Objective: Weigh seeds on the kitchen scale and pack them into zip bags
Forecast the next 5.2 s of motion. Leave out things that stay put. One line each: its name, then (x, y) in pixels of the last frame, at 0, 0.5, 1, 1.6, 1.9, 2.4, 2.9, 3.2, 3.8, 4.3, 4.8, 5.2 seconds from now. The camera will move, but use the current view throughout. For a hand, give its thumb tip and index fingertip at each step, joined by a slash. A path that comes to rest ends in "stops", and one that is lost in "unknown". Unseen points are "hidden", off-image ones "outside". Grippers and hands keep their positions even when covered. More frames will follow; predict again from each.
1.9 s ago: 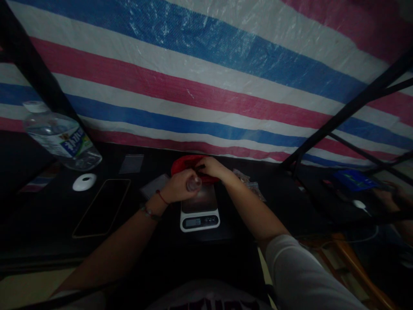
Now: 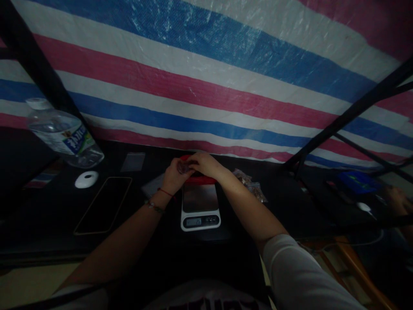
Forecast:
small clear plastic cup: (189, 168) (187, 166) (187, 166) (187, 167) (189, 167) (188, 168) (189, 167) (189, 166) (196, 173) (203, 192) stops
small clear zip bag: (181, 167) (178, 166) (179, 166) (179, 167) (181, 167) (181, 168) (180, 167) (179, 167) (176, 166) (175, 166) (186, 172) (197, 168)
right hand: (190, 167)/(184, 165) (201, 167)/(195, 169) (193, 174)/(192, 171) (196, 172)/(193, 172) (196, 165)/(190, 163) (192, 167)/(185, 162) (197, 158)/(189, 159) (197, 166)/(188, 161) (195, 177)/(192, 166) (203, 199)/(200, 183) (186, 171)/(183, 176) (202, 174)/(201, 164)

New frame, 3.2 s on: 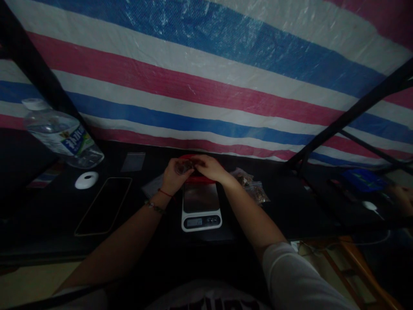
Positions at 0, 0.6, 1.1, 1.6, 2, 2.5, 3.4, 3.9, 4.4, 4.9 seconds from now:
small clear plastic cup: (189, 165) (196, 172) (204, 192) stops
small clear zip bag: (179, 167) (176, 166) (175, 166) (186, 172) (197, 167) (199, 168) (177, 165) stops
left hand: (193, 170)/(182, 163) (189, 169)/(179, 161) (188, 170)/(179, 160) (194, 178)/(191, 164) (188, 173)/(186, 157) (188, 169)/(185, 157) (185, 169)/(181, 160) stops
right hand: (198, 166)/(188, 160) (196, 176)/(192, 165) (204, 199)/(201, 183) (186, 171)/(184, 175) (203, 174)/(202, 164) (206, 173)/(203, 162) (212, 169)/(204, 168) (196, 173)/(190, 172) stops

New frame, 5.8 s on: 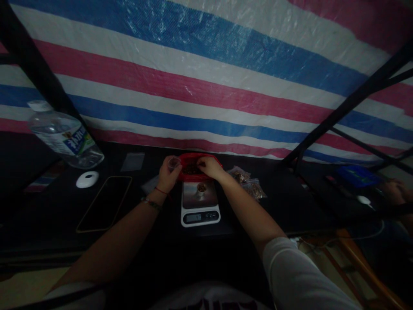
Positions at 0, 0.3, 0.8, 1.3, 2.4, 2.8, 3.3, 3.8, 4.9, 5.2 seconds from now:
right hand: (200, 167)/(196, 166) (204, 169)/(201, 167) (202, 189)/(200, 187) (209, 183)/(205, 183) (209, 174)/(204, 176) (198, 169)/(193, 169) (197, 169)/(192, 169) (200, 168)/(196, 168) (201, 188)/(197, 187) (201, 185)/(200, 186)

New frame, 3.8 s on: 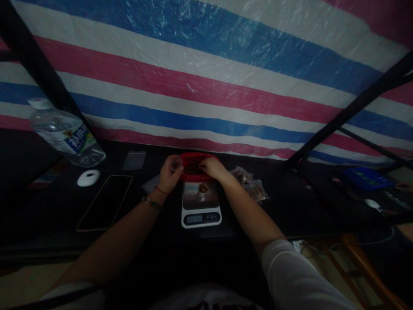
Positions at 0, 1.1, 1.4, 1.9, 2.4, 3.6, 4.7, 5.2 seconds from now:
small clear plastic cup: (203, 189) (203, 189) (203, 189) (203, 189) (203, 189) (206, 172) (208, 177) (203, 194)
small clear zip bag: (176, 164) (176, 163) (176, 164) (176, 164) (177, 164) (191, 173) (185, 170) (182, 168)
left hand: (182, 167)/(179, 159) (182, 166)/(180, 158) (183, 166)/(182, 159) (183, 166)/(181, 159) (184, 168)/(180, 159) (198, 180)/(194, 170) (195, 175)/(189, 167) (192, 173)/(184, 163)
right hand: (202, 168)/(198, 168) (202, 189)/(198, 188) (202, 186)/(201, 187) (203, 186)/(200, 188) (222, 164)/(217, 159) (205, 180)/(203, 166) (205, 184)/(200, 168) (195, 178)/(190, 167)

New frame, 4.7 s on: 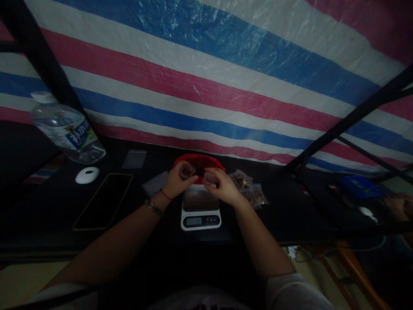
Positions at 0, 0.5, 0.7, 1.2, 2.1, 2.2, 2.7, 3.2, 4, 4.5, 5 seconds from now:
small clear plastic cup: (210, 179) (203, 196) stops
small clear zip bag: (187, 171) (184, 169) (184, 169) (193, 165) (202, 174) stops
left hand: (197, 176)/(191, 168) (194, 175)/(185, 164) (193, 176)/(185, 163) (194, 173)/(187, 155) (195, 172)/(196, 169) (195, 172)/(195, 171) (192, 169)/(192, 171) (195, 172)/(196, 172) (196, 174)/(198, 174) (198, 174)/(199, 174) (193, 170)/(194, 171)
right hand: (206, 186)/(202, 170) (198, 179)/(193, 169) (189, 177)/(187, 177) (204, 164)/(197, 165) (205, 170)/(204, 170) (205, 171)/(203, 170) (206, 170)/(205, 171) (203, 172)/(202, 172) (201, 174)/(200, 176) (202, 174)/(199, 175) (208, 169)/(207, 172)

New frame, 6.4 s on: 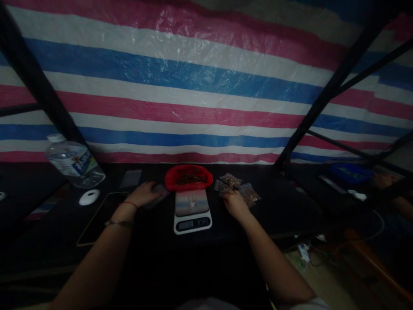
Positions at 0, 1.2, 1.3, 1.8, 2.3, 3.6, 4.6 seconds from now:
small clear zip bag: hidden (194, 169) (194, 170) (197, 172) (197, 173) (186, 173) (177, 174)
right hand: (225, 200)/(220, 199) (197, 180)/(194, 179) (197, 179)/(195, 179) (195, 181)/(195, 183) (193, 183)/(193, 185) (195, 184)/(189, 180) (197, 181)/(192, 175)

